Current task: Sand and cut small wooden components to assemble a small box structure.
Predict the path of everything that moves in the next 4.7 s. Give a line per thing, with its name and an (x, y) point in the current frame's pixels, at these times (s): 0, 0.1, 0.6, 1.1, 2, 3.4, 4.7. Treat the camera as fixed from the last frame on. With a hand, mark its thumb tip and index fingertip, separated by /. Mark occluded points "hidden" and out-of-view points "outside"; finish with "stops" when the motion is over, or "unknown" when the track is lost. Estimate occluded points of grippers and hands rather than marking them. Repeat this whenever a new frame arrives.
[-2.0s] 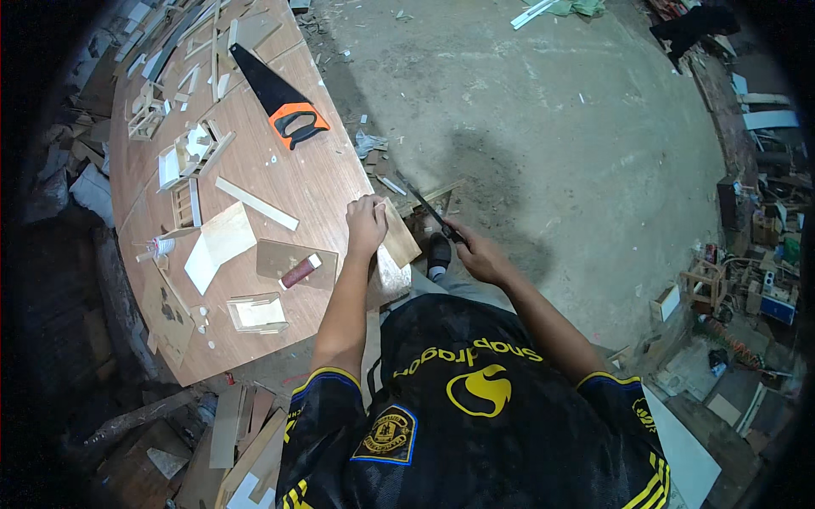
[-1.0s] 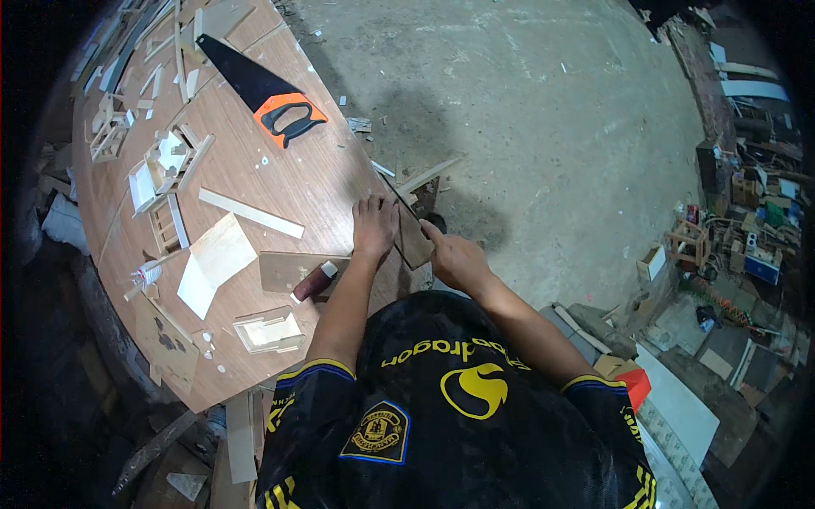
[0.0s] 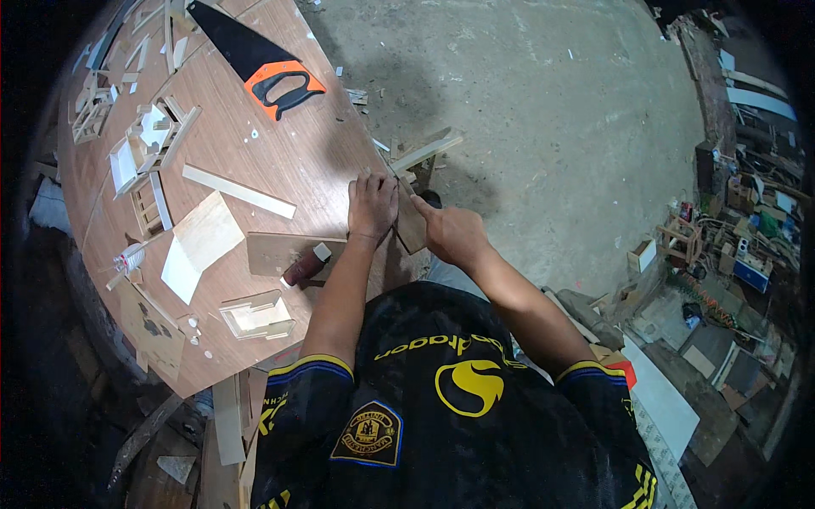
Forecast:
small thin saw with black handle: (405, 187) (405, 188) (401, 180) (399, 181) (400, 181) (397, 177) (395, 170)
right hand: (434, 225)/(419, 197) (433, 223)/(419, 196) (423, 220)/(411, 194) (418, 213)/(407, 195) (419, 213)/(411, 191) (419, 212)/(412, 188) (412, 206)/(409, 179)

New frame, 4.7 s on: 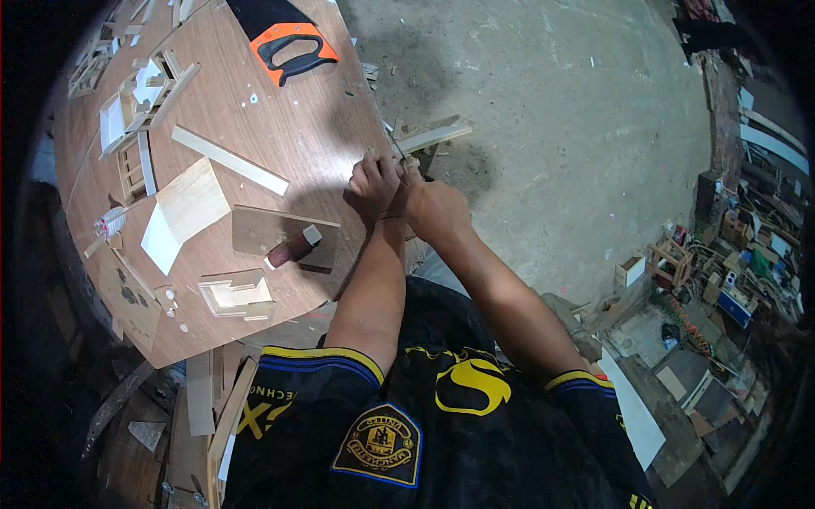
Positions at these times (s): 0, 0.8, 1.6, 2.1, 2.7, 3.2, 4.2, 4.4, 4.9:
right hand: (415, 196)/(416, 167) (417, 205)/(418, 172) (417, 193)/(415, 169) (419, 198)/(415, 170) (416, 208)/(413, 176) (428, 209)/(420, 176) (423, 192)/(418, 176) stops

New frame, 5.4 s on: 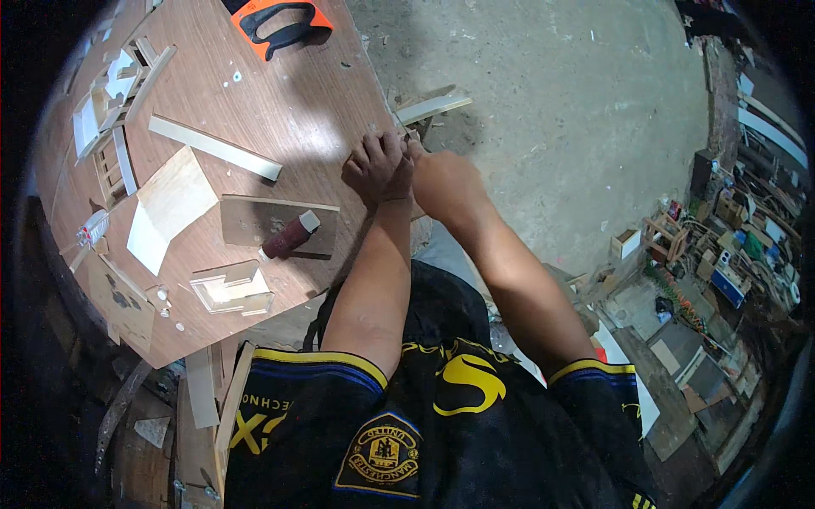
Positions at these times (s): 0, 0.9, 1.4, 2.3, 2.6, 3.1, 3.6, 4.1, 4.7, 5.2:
small thin saw with black handle: (406, 132) (408, 135) (405, 140) (405, 140) (407, 142) (407, 149) (416, 147) (416, 141) (411, 131) (402, 118)
small brown wooden board: (415, 199) (414, 198) (413, 191) (413, 191) (417, 189) (419, 194) (413, 185) (412, 179) (404, 166) (401, 165)
left hand: (399, 141)/(387, 142) (399, 140)/(386, 140) (394, 143)/(387, 142) (396, 142)/(387, 142) (397, 143)/(388, 142) (404, 143)/(390, 140) (393, 138)/(385, 129) (383, 118)/(372, 102) (378, 104)/(369, 90) (379, 102)/(369, 81)
right hand: (426, 168)/(423, 158) (426, 173)/(423, 157) (429, 173)/(422, 162) (431, 173)/(425, 165) (433, 173)/(426, 167) (435, 187)/(421, 170) (454, 193)/(436, 162) (448, 186)/(432, 156) (439, 176)/(427, 146) (426, 162)/(418, 141)

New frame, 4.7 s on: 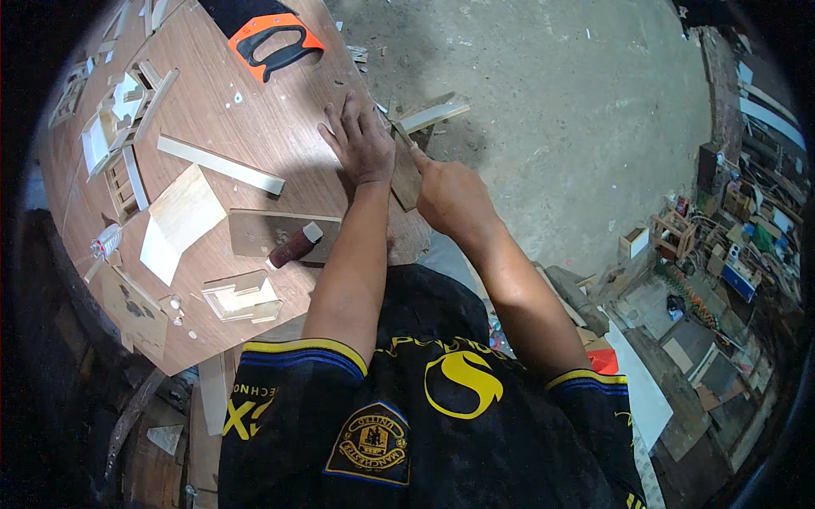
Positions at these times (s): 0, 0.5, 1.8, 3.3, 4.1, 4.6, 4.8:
small thin saw with black handle: (406, 141) (396, 129) stops
right hand: (435, 184)/(422, 155) (421, 171)/(414, 151) (429, 175)/(417, 149) (432, 162)/(424, 148) (425, 155)/(414, 144) (430, 153)/(419, 140) (426, 162)/(414, 146)

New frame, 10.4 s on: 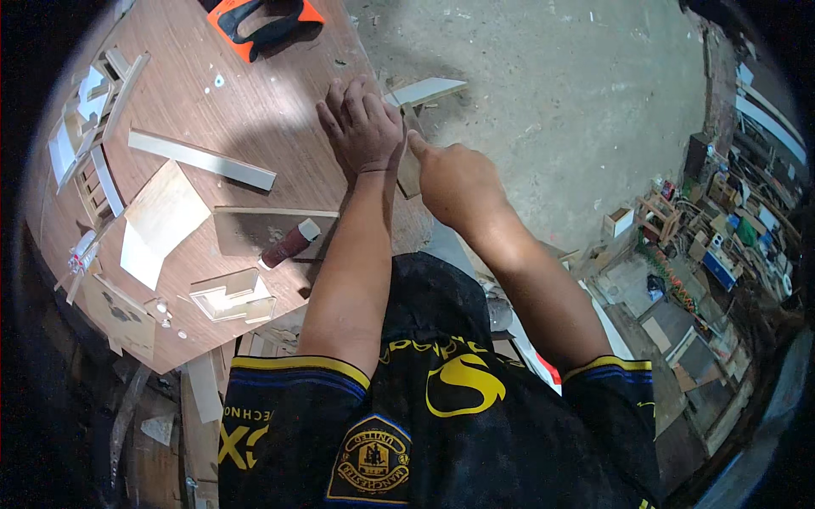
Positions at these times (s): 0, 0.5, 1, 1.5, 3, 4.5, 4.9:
small thin saw with black handle: (404, 121) (404, 122) (406, 112) (406, 109) (416, 118) (426, 131) (424, 131)
right hand: (442, 166)/(419, 139) (447, 174)/(422, 136) (445, 162)/(422, 129) (435, 146)/(419, 121) (449, 140)/(434, 136) (465, 151)/(453, 140) (450, 153)/(436, 142)

